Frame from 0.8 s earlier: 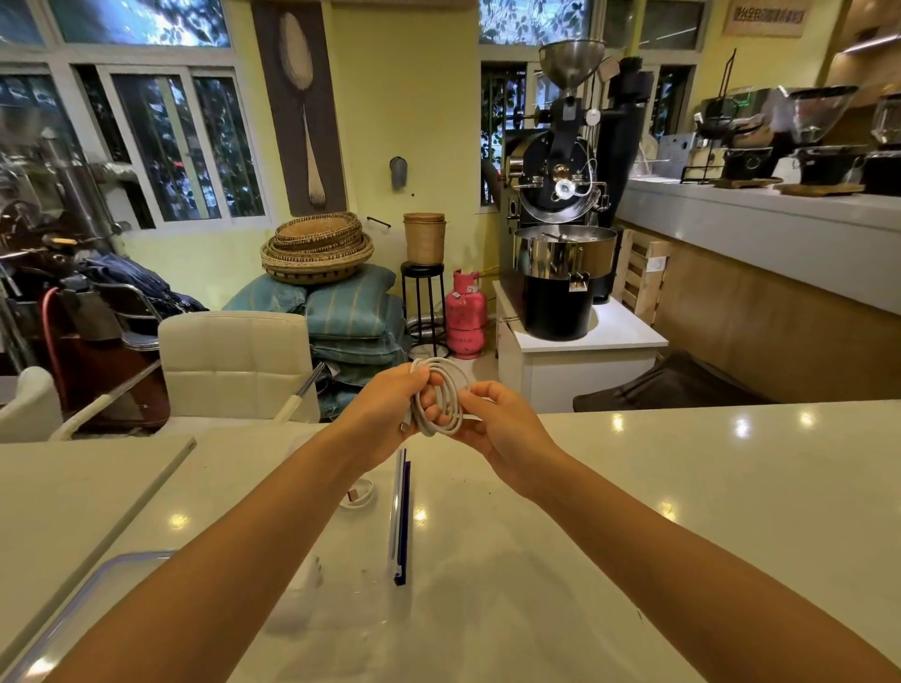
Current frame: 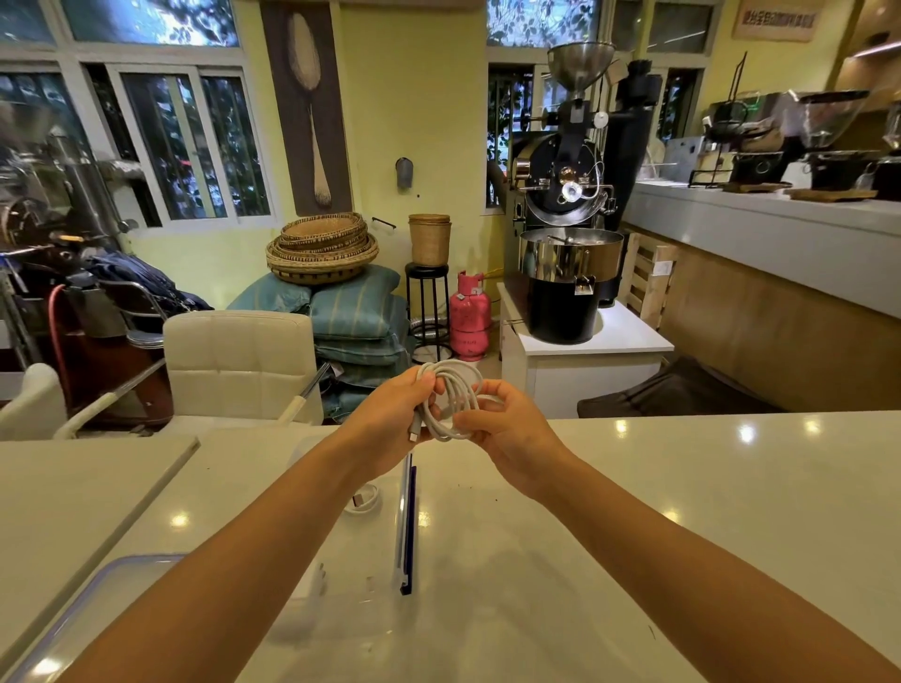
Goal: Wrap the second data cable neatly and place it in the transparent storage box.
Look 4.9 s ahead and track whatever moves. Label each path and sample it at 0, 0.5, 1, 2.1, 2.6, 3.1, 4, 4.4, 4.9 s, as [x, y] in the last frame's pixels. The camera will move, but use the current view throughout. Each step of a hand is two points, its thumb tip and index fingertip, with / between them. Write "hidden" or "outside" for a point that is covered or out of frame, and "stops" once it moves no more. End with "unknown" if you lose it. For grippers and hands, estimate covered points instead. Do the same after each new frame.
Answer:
coiled white data cable: [453, 400] [456, 404] [461, 392] [459, 401] [443, 404] [409, 417] [342, 465] [355, 511] [363, 546]
left hand: [434, 369]/[459, 384] [440, 369]/[466, 381] [445, 368]/[468, 378] [448, 377]/[462, 404] [424, 372]/[440, 394] [403, 385]/[405, 404] [339, 459]/[335, 455] [340, 503]/[332, 512] [345, 534]/[332, 524]
right hand: [446, 416]/[456, 387] [455, 400]/[446, 387] [470, 390]/[479, 371] [457, 402]/[448, 394] [452, 433]/[461, 412] [430, 423]/[433, 420] [351, 481]/[357, 451] [361, 503]/[366, 489] [374, 535]/[378, 515]

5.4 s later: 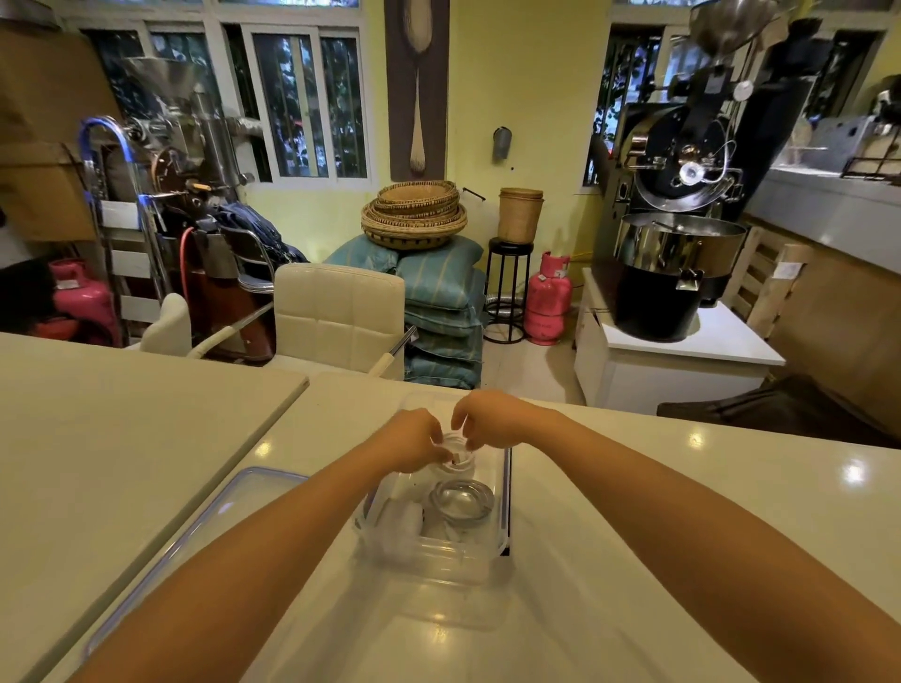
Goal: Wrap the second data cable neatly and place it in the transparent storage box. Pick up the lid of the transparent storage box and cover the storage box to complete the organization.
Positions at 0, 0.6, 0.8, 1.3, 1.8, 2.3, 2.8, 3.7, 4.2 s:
clear lid with blue rim: [218, 549] [218, 549] [218, 549] [228, 573] [211, 538] [363, 428] [437, 455] stops
left hand: [453, 448]/[439, 433] [216, 473]/[208, 465] [168, 516]/[157, 521] [178, 532]/[169, 528] [155, 502]/[134, 509] [312, 396]/[290, 403] [386, 429]/[372, 435] [384, 442]/[379, 432] [392, 426]/[378, 432]
right hand: [463, 443]/[450, 422] [266, 476]/[283, 448] [266, 548]/[266, 553] [287, 577]/[282, 582] [252, 539]/[274, 524] [419, 418]/[422, 418] [484, 447]/[491, 444] stops

